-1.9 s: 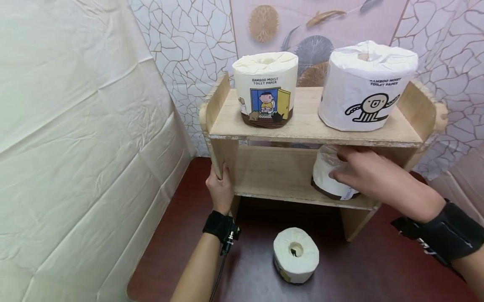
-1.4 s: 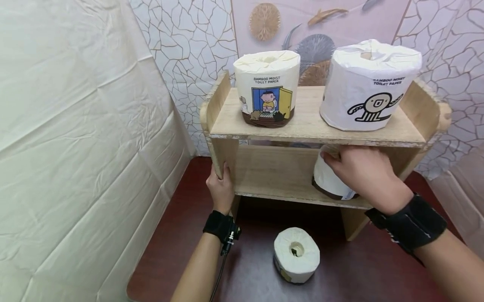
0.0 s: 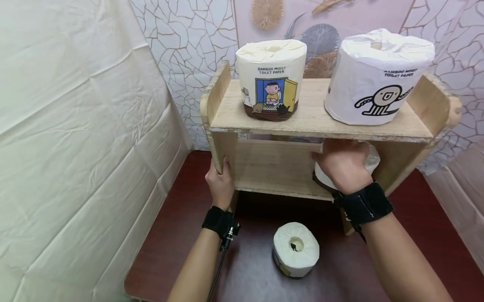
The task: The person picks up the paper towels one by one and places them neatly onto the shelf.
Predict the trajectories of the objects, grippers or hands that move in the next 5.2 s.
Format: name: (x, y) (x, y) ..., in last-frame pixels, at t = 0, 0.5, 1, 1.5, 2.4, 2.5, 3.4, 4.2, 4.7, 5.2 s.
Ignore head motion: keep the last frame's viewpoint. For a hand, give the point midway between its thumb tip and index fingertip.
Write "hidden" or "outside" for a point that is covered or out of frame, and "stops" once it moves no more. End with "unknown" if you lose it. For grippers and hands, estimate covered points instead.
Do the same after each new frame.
right hand: (324, 142) (332, 150) (331, 144) (336, 145) (342, 156) (342, 157) (341, 154) (338, 153) (332, 141) (326, 129)

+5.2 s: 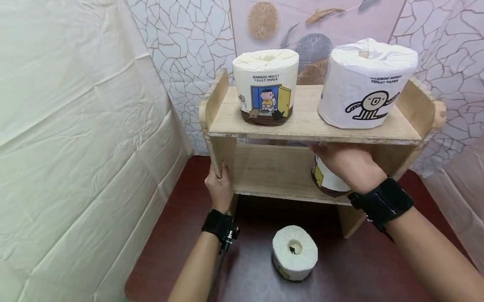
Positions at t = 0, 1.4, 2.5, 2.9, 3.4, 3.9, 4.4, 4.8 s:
right hand: (321, 133) (319, 138) (325, 146) (334, 156) (334, 163) (332, 162) (329, 160) (326, 161)

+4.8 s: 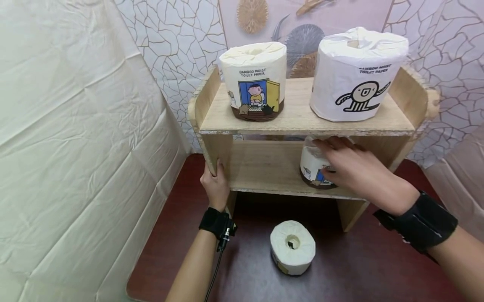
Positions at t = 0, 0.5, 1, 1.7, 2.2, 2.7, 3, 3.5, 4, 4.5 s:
left hand: (224, 157) (224, 157) (223, 158) (223, 158) (223, 160) (223, 158) (223, 158) (234, 178) (287, 215) (299, 251)
right hand: (320, 156) (329, 156) (357, 159) (405, 166) (391, 158) (388, 157) stops

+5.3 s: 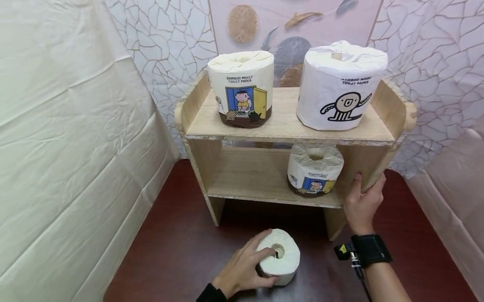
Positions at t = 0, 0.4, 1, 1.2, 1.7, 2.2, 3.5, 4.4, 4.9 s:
wrapped toilet paper roll with colorful cartoon and brown base: (278, 257) (275, 257) (262, 244) (257, 238) (252, 224) (250, 210) (248, 200) (248, 181) (250, 171)
left hand: (281, 264) (279, 264) (262, 251) (257, 245) (251, 230) (250, 216) (249, 204) (250, 186) (255, 175)

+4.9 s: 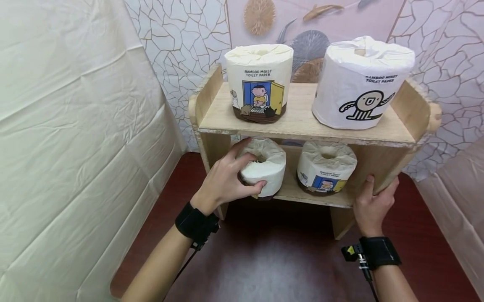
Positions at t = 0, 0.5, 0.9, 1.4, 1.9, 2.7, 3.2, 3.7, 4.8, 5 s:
left hand: (266, 171) (270, 167) (270, 164) (270, 163) (270, 163) (261, 163) (259, 158) (258, 160) (260, 155) (259, 156)

